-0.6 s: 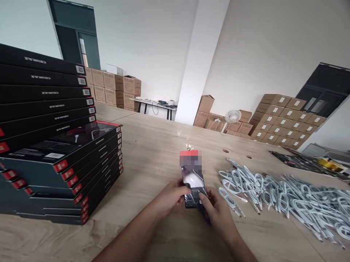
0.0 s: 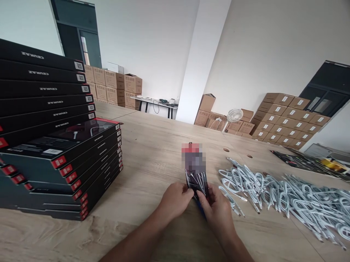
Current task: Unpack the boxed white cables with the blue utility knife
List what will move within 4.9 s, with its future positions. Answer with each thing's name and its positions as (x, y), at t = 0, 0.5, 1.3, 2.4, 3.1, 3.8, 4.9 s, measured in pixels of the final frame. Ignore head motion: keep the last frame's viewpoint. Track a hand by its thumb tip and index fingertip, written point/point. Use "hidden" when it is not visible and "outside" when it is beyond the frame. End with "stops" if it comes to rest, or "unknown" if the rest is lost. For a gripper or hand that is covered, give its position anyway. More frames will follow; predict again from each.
black and red cable box: (195, 172) (195, 173) (200, 171) (200, 173) (189, 173) (190, 176) (184, 186)
clear plastic wrap: (195, 174) (195, 174) (200, 172) (202, 172) (196, 180) (205, 194) (277, 199)
left hand: (190, 192)/(188, 200) (190, 193)/(192, 200) (199, 185)/(193, 202) (184, 182)/(181, 190) (189, 174)/(195, 179) (190, 175)/(194, 178) (187, 184)/(189, 178)
right hand: (199, 191)/(201, 188) (200, 191)/(200, 187) (204, 187)/(204, 185) (209, 186)/(203, 193) (205, 194)/(197, 184) (198, 197)/(199, 196) (282, 197)/(293, 202)

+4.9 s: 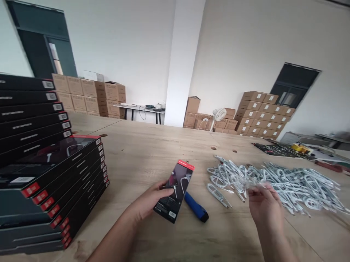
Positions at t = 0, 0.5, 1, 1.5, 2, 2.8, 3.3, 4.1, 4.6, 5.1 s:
black and red cable box: (175, 191) (171, 172) (173, 172) (162, 172) (163, 173) (177, 183) (166, 183) (156, 190) (157, 193) (150, 192)
clear plastic wrap: (257, 188) outside outside hidden hidden hidden hidden hidden hidden hidden
left hand: (177, 189)/(179, 183) (174, 174)/(174, 169) (176, 174)/(175, 169) (165, 173)/(162, 168) (163, 176)/(162, 170) (182, 190)/(170, 162) (179, 190)/(175, 168) (175, 208)/(194, 188) (175, 206)/(191, 184) (171, 195)/(181, 177)

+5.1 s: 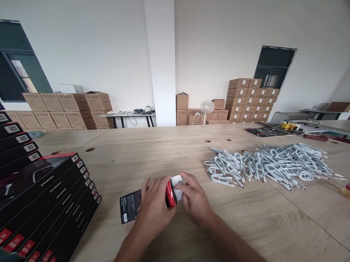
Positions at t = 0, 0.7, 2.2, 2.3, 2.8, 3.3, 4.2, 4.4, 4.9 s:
black and red cable box: (142, 202) (134, 208) (132, 213) (132, 213) (152, 203) (165, 201) (168, 203) (175, 206) (176, 210)
black inner tray: hidden (181, 183) (181, 185) (180, 183) (178, 190) hidden hidden hidden hidden
coiled white cable: hidden (177, 188) (216, 166) hidden hidden hidden hidden hidden hidden
left hand: (167, 200)/(174, 179) (161, 200)/(169, 176) (163, 202)/(167, 178) (163, 200)/(167, 177) (173, 201)/(176, 173) (178, 206)/(177, 187) (156, 186)/(161, 185) (160, 189)/(157, 182) (163, 199)/(170, 194)
right hand: (185, 193)/(173, 189) (192, 179)/(190, 171) (214, 163)/(212, 161) (202, 169)/(198, 166) (181, 185)/(176, 180) (186, 183)/(186, 186) (183, 198)/(178, 183) (189, 192)/(184, 184) (189, 192)/(184, 187)

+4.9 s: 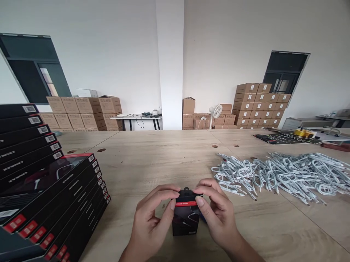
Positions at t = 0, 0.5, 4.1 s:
left hand: (172, 202)/(180, 198) (171, 209)/(182, 207) (178, 182)/(176, 187)
right hand: (198, 197)/(193, 192) (202, 205)/(193, 202) (293, 239)/(278, 215)

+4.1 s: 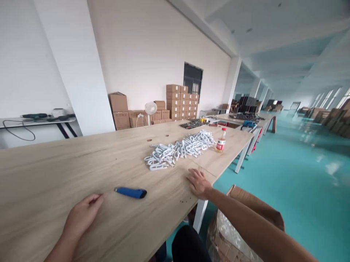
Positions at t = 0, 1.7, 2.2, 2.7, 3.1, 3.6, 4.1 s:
pile of white cables: (180, 149) (186, 142) (193, 145) (194, 146) (193, 146) (194, 138) (198, 137)
left hand: (104, 196)/(102, 203) (165, 168)/(162, 153) (186, 167)/(180, 156) (174, 159)/(173, 154) (167, 151)/(166, 151) (180, 149)/(177, 145) (191, 145)/(186, 139)

